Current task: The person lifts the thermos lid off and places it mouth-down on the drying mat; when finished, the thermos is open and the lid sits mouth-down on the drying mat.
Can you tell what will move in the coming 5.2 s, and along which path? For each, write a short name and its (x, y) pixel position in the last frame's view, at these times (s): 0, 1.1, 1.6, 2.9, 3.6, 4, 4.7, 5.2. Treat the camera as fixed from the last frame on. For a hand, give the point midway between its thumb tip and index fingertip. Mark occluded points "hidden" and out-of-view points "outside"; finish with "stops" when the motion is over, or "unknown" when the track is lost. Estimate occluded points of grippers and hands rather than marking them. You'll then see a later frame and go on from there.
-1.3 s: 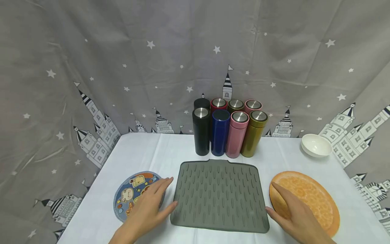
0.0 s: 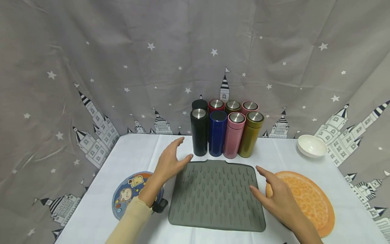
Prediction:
dark green-black thermos body: (199, 138) (200, 137) (199, 138) (188, 148) (187, 171) (187, 181) (196, 191) (196, 190)
steel-topped dark thermos lid: (199, 115) (199, 115) (198, 116) (204, 140) (218, 171) (222, 183) (234, 191) (235, 190)
left hand: (181, 146) (191, 128) (191, 127) (189, 145) (197, 169) (201, 180) (209, 190) (212, 191)
right hand: (246, 176) (236, 197) (236, 204) (237, 204) (237, 203) (233, 190) (218, 186) (219, 187)

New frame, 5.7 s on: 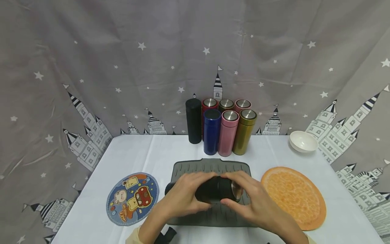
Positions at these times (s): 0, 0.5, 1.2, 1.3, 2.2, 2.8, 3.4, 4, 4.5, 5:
right hand: (214, 189) (212, 197) (215, 178) (214, 180) (213, 192) (215, 188) (217, 184) (216, 190) (217, 191) (215, 185)

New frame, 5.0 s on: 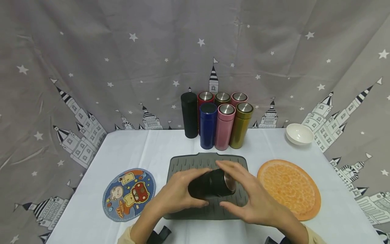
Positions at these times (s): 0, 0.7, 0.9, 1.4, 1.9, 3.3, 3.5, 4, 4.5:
dark green-black thermos body: (191, 189) (190, 186) (188, 185) (186, 186) (180, 178) (138, 153) (136, 150) (127, 139) (121, 122)
steel-topped dark thermos lid: (224, 182) (226, 177) (223, 177) (219, 179) (221, 169) (192, 166) (189, 166) (183, 165) (182, 166)
left hand: (203, 186) (202, 183) (200, 182) (195, 184) (184, 177) (140, 151) (137, 145) (124, 132) (116, 115)
right hand: (211, 182) (210, 173) (207, 174) (205, 180) (208, 169) (181, 166) (178, 165) (173, 163) (173, 164)

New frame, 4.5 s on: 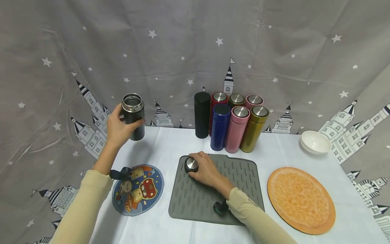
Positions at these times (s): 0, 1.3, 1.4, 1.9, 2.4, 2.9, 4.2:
dark green-black thermos body: (135, 119) (119, 120) stops
left hand: (130, 111) (111, 112) (110, 112) (109, 112) (107, 121) (129, 129) (191, 109)
right hand: (182, 163) (181, 165) (181, 165) (180, 165) (183, 163) (197, 168) (231, 207)

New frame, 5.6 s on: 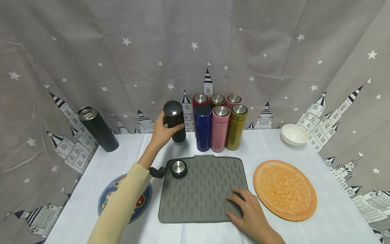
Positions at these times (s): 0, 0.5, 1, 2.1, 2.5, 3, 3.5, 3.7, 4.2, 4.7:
matte black thermos body: (177, 128) (174, 140) (177, 162) (185, 192) (184, 195) (188, 198) (186, 200) (185, 201) (185, 201) (187, 196)
all-black thermos lid: (173, 110) (172, 125) (172, 143) (217, 190) (220, 196) (223, 194) (222, 196) (222, 198) (221, 201) (223, 188)
left hand: (172, 117) (170, 130) (172, 148) (198, 190) (202, 196) (199, 196) (198, 198) (197, 200) (196, 201) (196, 193)
right hand: (219, 205) (219, 205) (219, 206) (215, 192) (207, 190) (205, 189) (206, 193) (206, 196) (205, 197) (205, 187)

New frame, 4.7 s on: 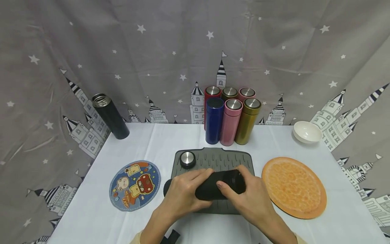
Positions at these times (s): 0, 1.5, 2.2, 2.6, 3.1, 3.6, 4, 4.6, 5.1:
matte black thermos body: (196, 187) (195, 205) (195, 193) (198, 187) (198, 189) (196, 192) stops
all-black thermos lid: (234, 182) (229, 207) (232, 191) (234, 182) (231, 182) (227, 183) stops
left hand: (206, 185) (204, 208) (205, 193) (209, 185) (207, 188) (205, 189) (206, 190) (205, 190) (206, 193)
right hand: (216, 179) (211, 207) (216, 182) (222, 177) (215, 180) (214, 183) (214, 174) (214, 185) (217, 176)

